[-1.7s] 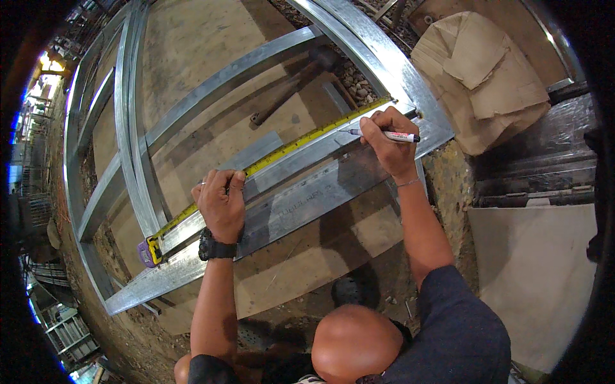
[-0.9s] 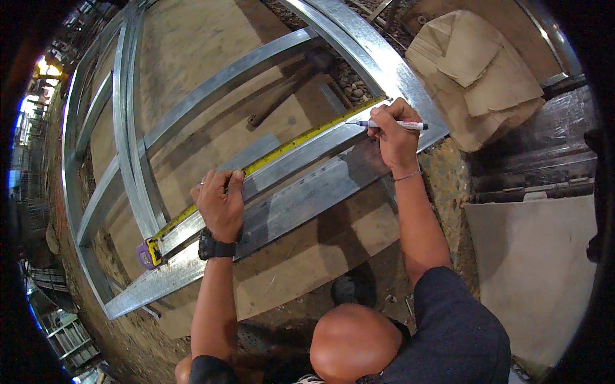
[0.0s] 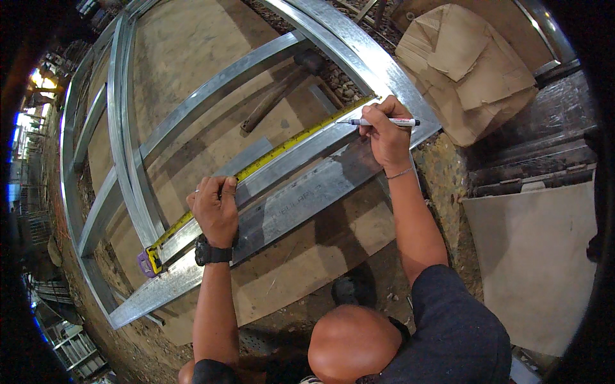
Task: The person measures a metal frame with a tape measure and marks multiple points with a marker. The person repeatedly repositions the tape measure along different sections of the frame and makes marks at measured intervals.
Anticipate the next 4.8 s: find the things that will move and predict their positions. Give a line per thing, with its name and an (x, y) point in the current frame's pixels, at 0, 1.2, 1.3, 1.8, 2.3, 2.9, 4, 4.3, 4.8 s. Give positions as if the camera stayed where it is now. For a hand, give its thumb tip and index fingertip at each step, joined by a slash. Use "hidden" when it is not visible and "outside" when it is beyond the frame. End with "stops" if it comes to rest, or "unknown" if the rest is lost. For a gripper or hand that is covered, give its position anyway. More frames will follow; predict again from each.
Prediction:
white marker pen: (381, 122) (361, 138) (360, 139) (363, 138) (355, 142) (345, 142) (334, 150) stops
right hand: (364, 109)/(377, 118) (333, 125)/(343, 134) (334, 126)/(345, 135) (336, 125)/(347, 134) (326, 130)/(338, 138) (317, 132)/(330, 141) (303, 140)/(318, 149) (301, 141)/(318, 149) (299, 143)/(317, 151)

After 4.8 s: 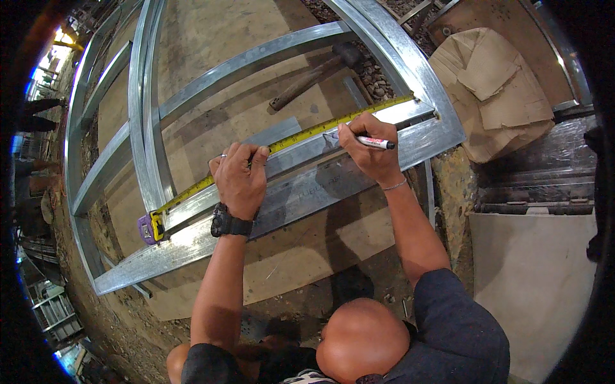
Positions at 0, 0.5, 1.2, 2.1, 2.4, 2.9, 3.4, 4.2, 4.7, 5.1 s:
white marker pen: (366, 141) (366, 141) (374, 138) (377, 136) (378, 136) (357, 150) (354, 149) (374, 134) (348, 125) (345, 125)
right hand: (338, 127)/(354, 138) (339, 128)/(355, 138) (348, 123)/(358, 133) (351, 121)/(361, 132) (351, 120)/(361, 132) (328, 135)/(341, 144) (325, 134)/(341, 146) (363, 114)/(358, 121) (332, 118)/(329, 109) (330, 119)/(327, 114)

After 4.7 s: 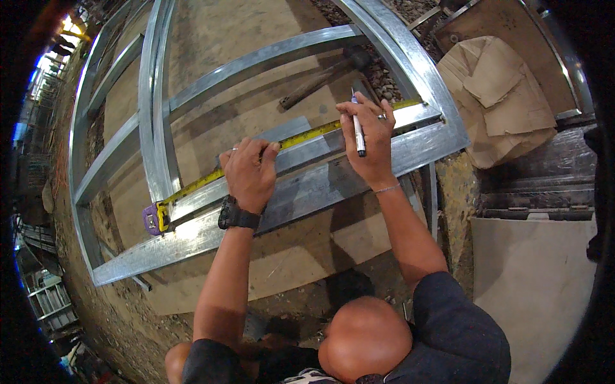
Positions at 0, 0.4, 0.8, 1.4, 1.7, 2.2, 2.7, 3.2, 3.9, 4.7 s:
white marker pen: (357, 125) (354, 125) (353, 125) (353, 124) (369, 125) (338, 172) (320, 172) (324, 161) (321, 160) (314, 140)
left hand: (275, 146)/(269, 152) (274, 148)/(269, 150) (239, 165)/(235, 164) (243, 164)/(238, 164) stops
right hand: (342, 117)/(339, 108) (340, 118)/(337, 114) (340, 119)/(337, 114) (342, 119)/(338, 112) (352, 116)/(350, 105) (319, 163)/(316, 149) (300, 163)/(296, 150) (295, 152)/(308, 155) (292, 154)/(309, 157) (298, 134)/(292, 125)

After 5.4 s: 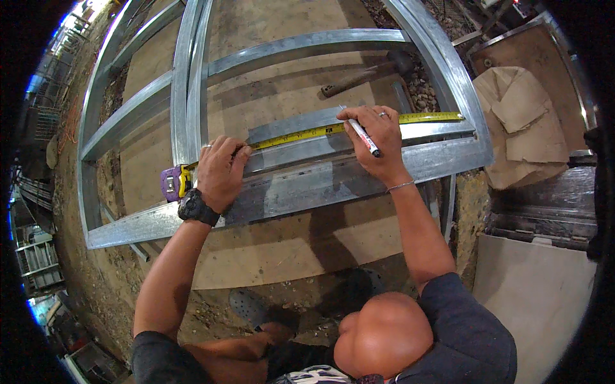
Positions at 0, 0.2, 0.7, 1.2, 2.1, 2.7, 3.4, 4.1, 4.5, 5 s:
white marker pen: (362, 134) (362, 134) (363, 132) (362, 162) (355, 163) (340, 163) stops
right hand: (350, 126)/(342, 117) (349, 127)/(343, 117) (351, 124)/(345, 113) (343, 150)/(350, 140) (330, 147)/(340, 152) (316, 152)/(325, 155) stops

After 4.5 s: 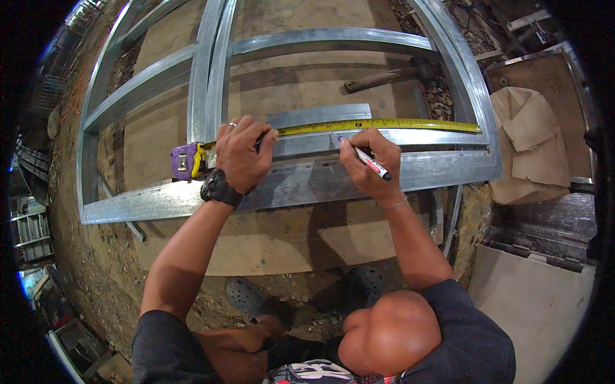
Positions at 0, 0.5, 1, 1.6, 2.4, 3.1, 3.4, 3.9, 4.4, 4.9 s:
white marker pen: (366, 159) (366, 159) (354, 157) (353, 158) (352, 157) (350, 157) (351, 158) (359, 156) stops
right hand: (343, 143)/(353, 150) (343, 142)/(353, 149) (328, 141)/(340, 147) (328, 142)/(339, 148) (328, 143)/(339, 148) (325, 145)/(337, 150) (325, 145)/(338, 149) (332, 139)/(342, 144) (332, 139)/(342, 146) (336, 137)/(346, 140)

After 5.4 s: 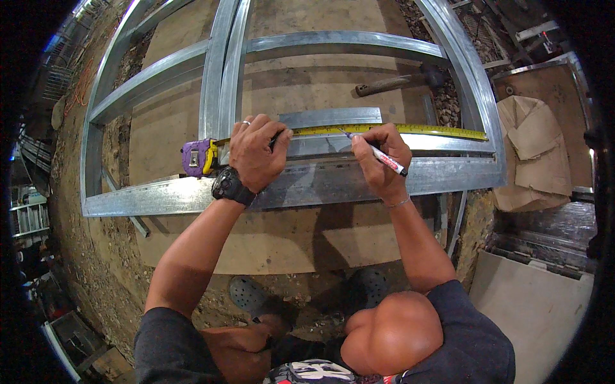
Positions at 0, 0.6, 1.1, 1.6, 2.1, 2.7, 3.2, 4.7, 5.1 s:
white marker pen: (380, 156) (378, 158) (371, 161) (370, 160) (352, 161) (350, 161) (349, 163) (350, 140) (349, 139)
left hand: (285, 133)/(282, 133) (284, 133)/(281, 134) (284, 134)/(280, 134) (285, 134)/(283, 133) (286, 134)/(283, 133) (287, 133)/(284, 131) (287, 134)/(284, 131) (253, 139)/(252, 134) (246, 139)/(244, 136)
right hand: (356, 136)/(364, 141) (353, 139)/(363, 142) (344, 143)/(355, 146) (343, 143)/(353, 146) (326, 145)/(338, 150) (325, 146)/(337, 151) (325, 147)/(337, 152) (343, 127)/(335, 119) (341, 126)/(336, 120)

